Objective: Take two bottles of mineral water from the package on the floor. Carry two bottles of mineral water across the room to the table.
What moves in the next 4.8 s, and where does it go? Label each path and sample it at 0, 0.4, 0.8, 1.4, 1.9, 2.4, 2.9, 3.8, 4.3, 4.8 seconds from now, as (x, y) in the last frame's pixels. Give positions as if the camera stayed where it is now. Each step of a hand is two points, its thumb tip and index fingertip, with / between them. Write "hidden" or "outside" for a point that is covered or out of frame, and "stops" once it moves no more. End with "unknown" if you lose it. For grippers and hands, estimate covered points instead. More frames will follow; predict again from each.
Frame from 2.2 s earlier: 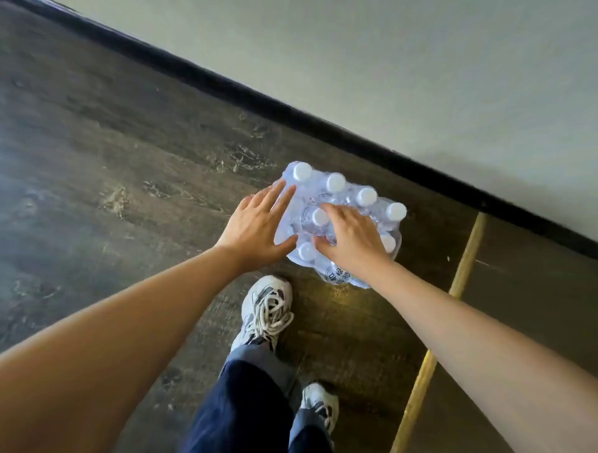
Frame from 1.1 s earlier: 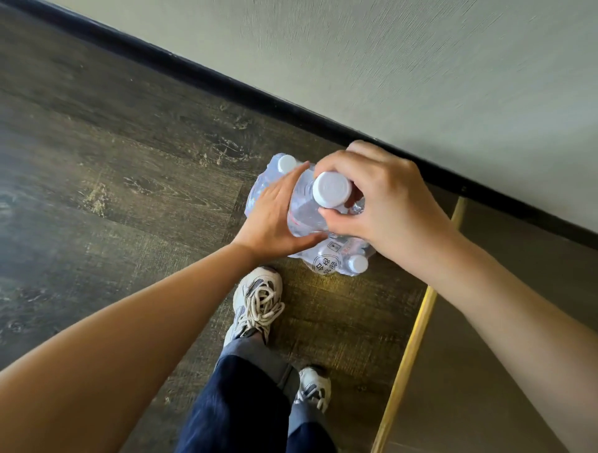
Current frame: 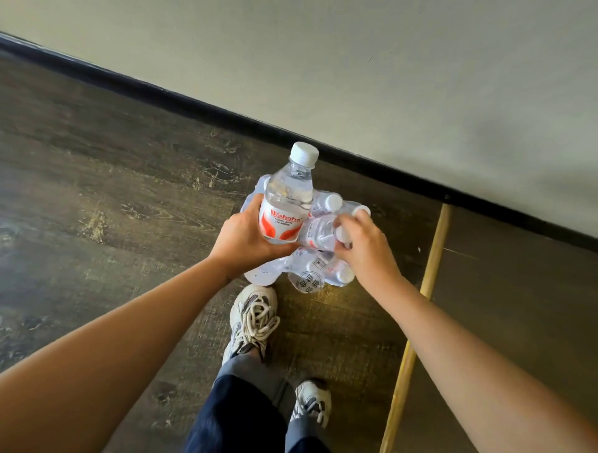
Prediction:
clear water bottle with red and white label: (283, 215) (310, 210) (332, 217) (348, 217) (284, 166) hidden hidden hidden hidden hidden
clear water bottle with red and white label: (322, 234) (392, 243) (375, 251) (386, 245) (368, 203) hidden hidden hidden hidden hidden
left hand: (306, 243)/(285, 202) (331, 242)/(310, 194) (350, 250)/(330, 202) (366, 250)/(345, 204) (330, 202)/(283, 145) unknown
right hand: (334, 242)/(335, 223) (425, 257)/(426, 228) (362, 264)/(380, 231) (352, 262)/(375, 229) (333, 232)/(363, 166) unknown

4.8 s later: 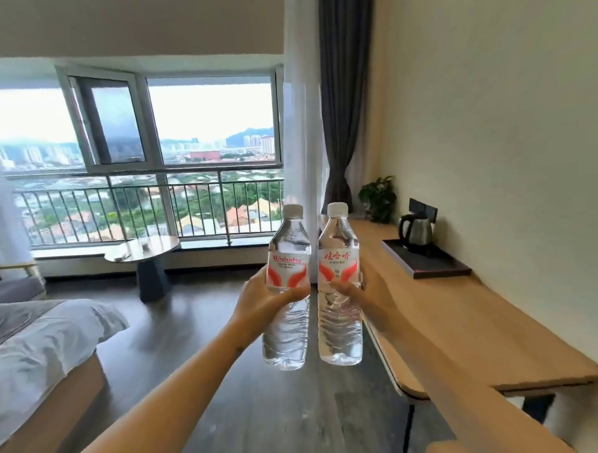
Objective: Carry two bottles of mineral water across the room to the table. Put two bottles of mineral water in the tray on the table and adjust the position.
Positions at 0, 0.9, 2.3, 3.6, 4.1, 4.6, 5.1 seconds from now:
clear water bottle with red and white label: (288, 288) (358, 201) (451, 243) (439, 232) stops
clear water bottle with red and white label: (339, 285) (375, 206) (462, 251) (451, 238) stops
left hand: (310, 290)/(299, 276) (362, 201)/(364, 201) (447, 248)/(458, 243) (447, 224)/(452, 226) (451, 226)/(457, 225) stops
right hand: (328, 280)/(335, 261) (369, 204)/(378, 199) (449, 253)/(473, 249) (460, 233)/(464, 228) (460, 233)/(462, 227) (460, 231)/(463, 226) (456, 232)/(467, 224)

